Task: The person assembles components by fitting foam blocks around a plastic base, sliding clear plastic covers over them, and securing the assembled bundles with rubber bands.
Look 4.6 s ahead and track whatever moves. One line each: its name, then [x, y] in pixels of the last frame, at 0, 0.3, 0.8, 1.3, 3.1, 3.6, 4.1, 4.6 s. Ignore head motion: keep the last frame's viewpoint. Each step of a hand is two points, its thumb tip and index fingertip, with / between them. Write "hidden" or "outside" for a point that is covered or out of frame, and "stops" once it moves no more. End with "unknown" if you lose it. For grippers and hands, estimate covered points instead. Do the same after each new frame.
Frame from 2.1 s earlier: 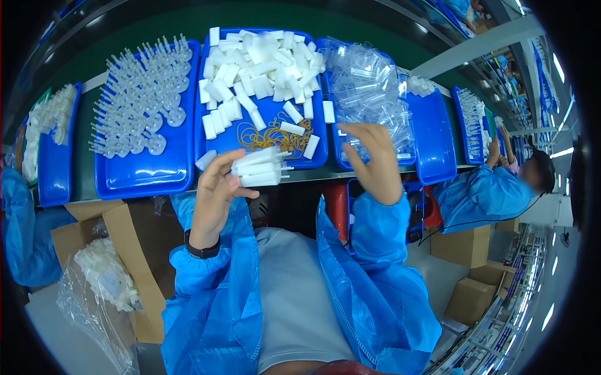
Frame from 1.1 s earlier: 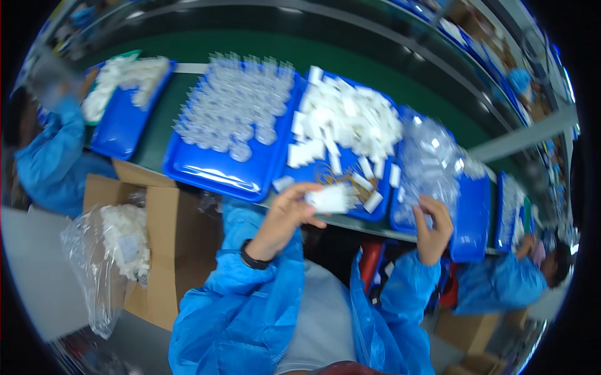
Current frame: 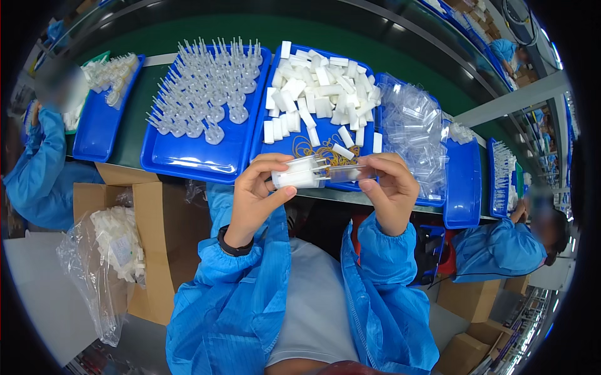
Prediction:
plastic base with foam blocks: [298, 173] [299, 177] [302, 182] [306, 186] [293, 193] [302, 193] [282, 177] [291, 179]
clear plastic cover: [349, 172] [346, 174] [332, 181] [319, 189] [309, 187] [310, 185] hidden hidden
left hand: [294, 190]/[287, 167] [297, 194]/[290, 169] [299, 196]/[297, 170] [304, 199]/[301, 179] [265, 177]/[284, 167] [280, 175]/[290, 174] [269, 174]/[275, 161] [275, 175]/[282, 163]
right hand: [357, 184]/[366, 161] [356, 186]/[363, 165] [345, 193]/[346, 169] [330, 201]/[341, 161] [330, 199]/[335, 180] [323, 196]/[322, 181] [389, 192]/[387, 175] [390, 187]/[387, 176]

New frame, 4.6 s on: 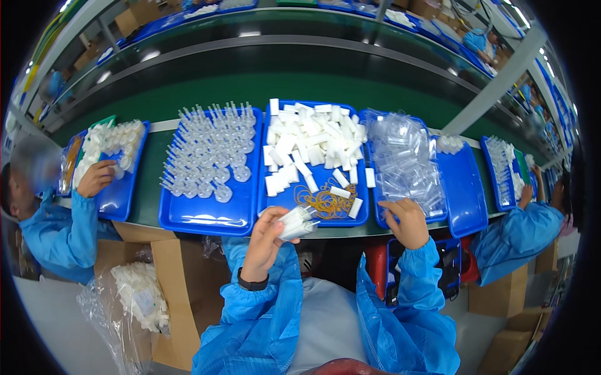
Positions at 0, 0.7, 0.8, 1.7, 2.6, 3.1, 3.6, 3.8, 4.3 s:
plastic base with foam blocks: [296, 223] [310, 222] [314, 221] [307, 222] [312, 224] [305, 225] [302, 227] [303, 234] [317, 240]
clear plastic cover: [390, 204] [391, 201] [386, 201] [330, 216] [331, 219] [324, 223] [321, 221] [322, 226] [327, 231]
left hand: [280, 221]/[286, 210] [300, 230]/[302, 208] [304, 229]/[305, 208] [300, 229]/[301, 216] [314, 233]/[310, 219] [312, 232]/[306, 218] [286, 224]/[293, 208] [278, 223]/[294, 212] [292, 233]/[307, 228]
right hand: [389, 214]/[385, 204] [391, 208]/[394, 193] [390, 205]/[393, 191] [341, 224]/[340, 214] [343, 224]/[342, 208] [339, 228]/[341, 212] [341, 232]/[343, 214] [340, 234]/[341, 217] [332, 232]/[326, 220]

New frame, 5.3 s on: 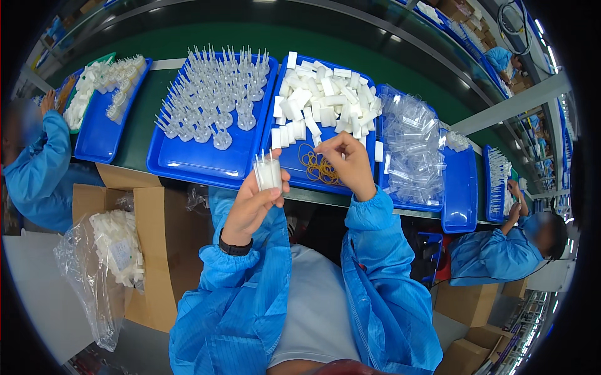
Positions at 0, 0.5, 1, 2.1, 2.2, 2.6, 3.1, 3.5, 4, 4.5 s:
plastic base with foam blocks: [268, 174] [283, 183] [295, 191] [313, 202] [315, 197] [300, 189] [300, 187] [305, 185] [310, 186] [314, 188]
yellow rubber band: [318, 156] [328, 166] [308, 193] [307, 202] [306, 198] [301, 185] [301, 182] [306, 182] [311, 183] [315, 183]
left hand: [279, 188]/[277, 153] [303, 195]/[293, 156] [312, 204]/[297, 156] [315, 207]/[299, 149] [316, 205]/[299, 151] [282, 170]/[316, 182] [294, 178]/[310, 176] [307, 187]/[311, 168] [305, 186]/[312, 168] [306, 184]/[317, 171]
right hand: [324, 150]/[327, 152] [334, 163]/[337, 148] [312, 203]/[307, 173] [313, 211]/[306, 188] [311, 209]/[308, 187] [306, 213]/[310, 168] [310, 212]/[317, 166] [313, 206]/[317, 168] [317, 206]/[323, 168] [319, 207]/[325, 166]

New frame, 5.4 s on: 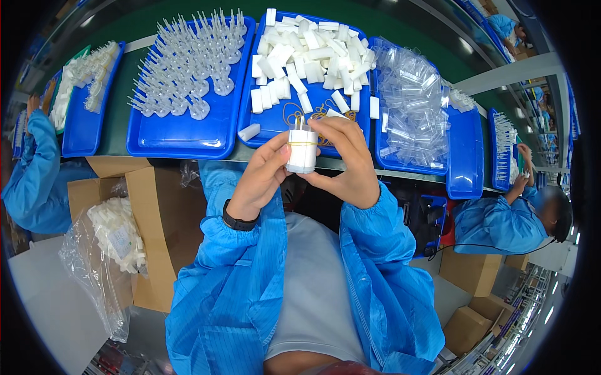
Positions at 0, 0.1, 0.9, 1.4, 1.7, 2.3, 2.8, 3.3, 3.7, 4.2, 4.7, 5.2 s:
plastic base with foam blocks: [301, 150] [303, 151] [303, 151] [389, 164] [480, 121] [466, 106] hidden hidden hidden hidden hidden hidden
left hand: [290, 145]/[304, 130] [293, 147]/[307, 132] [279, 145]/[312, 137] [321, 175]/[325, 139] [312, 176]/[321, 148] [284, 183]/[291, 160] [335, 223]/[333, 223] [304, 202]/[300, 201] [296, 197]/[292, 197] [247, 187]/[262, 172] [186, 115]/[169, 109] [180, 117]/[168, 116]
right hand: [309, 170]/[313, 124] [311, 170]/[315, 125] [313, 188]/[336, 117] [392, 181]/[407, 140] [477, 124]/[490, 119] [466, 110]/[477, 108] [298, 241]/[288, 236] [261, 241]/[242, 213] [267, 227]/[261, 178] [287, 198]/[301, 149] [292, 190]/[299, 152] [325, 120]/[324, 101]

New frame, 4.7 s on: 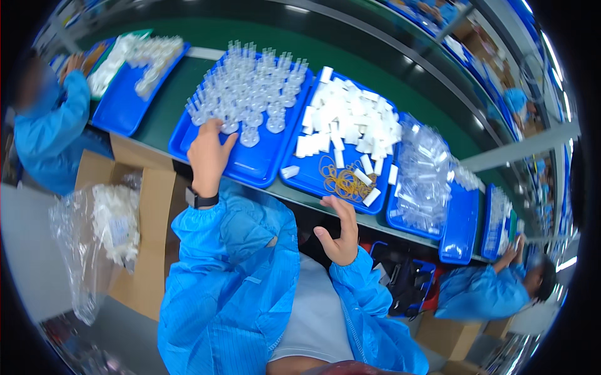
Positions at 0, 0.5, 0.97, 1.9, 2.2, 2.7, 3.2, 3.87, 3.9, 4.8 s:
clear pronged plastic base: [229, 124] [225, 125] [226, 131] [280, 158] [301, 174] [304, 179] [304, 185] [301, 171] [301, 172] [311, 178]
white foam block: [366, 164] hidden hidden [347, 163] [335, 177] [329, 183] [308, 188] [298, 177] [297, 178] [306, 186]
white foam block: [339, 158] [339, 158] [339, 158] [339, 158] [339, 158] [339, 158] [339, 158] [338, 156] [339, 156] [341, 173]
left hand: [233, 136]/[220, 124] [226, 135]/[215, 130] [220, 139]/[214, 134] [261, 163]/[264, 140] [285, 181]/[285, 156] [290, 188]/[292, 163] [295, 192]/[297, 171] [286, 179]/[286, 160] [286, 178]/[286, 158] [294, 186]/[297, 160]
right hand: [314, 227]/[330, 196] [353, 175]/[356, 160] [337, 147]/[342, 145] [357, 170]/[356, 159] [350, 181]/[349, 168] [341, 189]/[341, 178] [329, 189]/[325, 178] [342, 163]/[346, 160] [343, 163]/[347, 159] [350, 186]/[347, 175]

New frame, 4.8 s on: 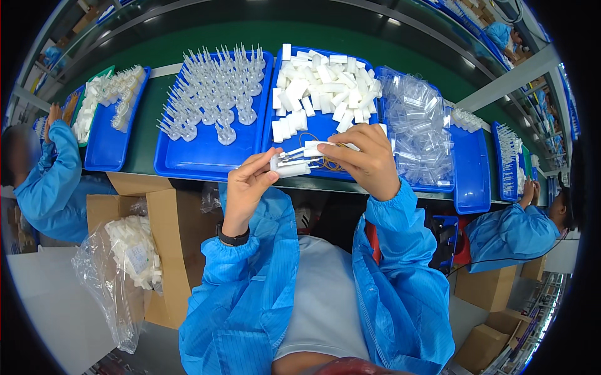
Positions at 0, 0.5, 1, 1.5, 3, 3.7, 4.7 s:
clear pronged plastic base: [291, 162] [293, 164] [282, 167] [273, 157] [305, 177] stops
white foam block: [318, 149] [292, 159] [283, 159] hidden hidden hidden hidden
white foam block: hidden hidden [349, 142] [355, 129] [310, 168] hidden hidden
white foam block: hidden hidden hidden hidden hidden [345, 120] [320, 123]
left hand: [278, 174]/[274, 147] [280, 180]/[276, 151] [266, 175]/[264, 153] [257, 167]/[256, 145] [288, 179]/[290, 159] [290, 184]/[292, 162] [288, 179]/[286, 161]
right hand: [334, 159]/[325, 149] [326, 148]/[318, 133] [353, 147]/[357, 139] [353, 142]/[360, 136] [331, 181]/[315, 174] [345, 125]/[349, 111] [329, 133]/[324, 122]

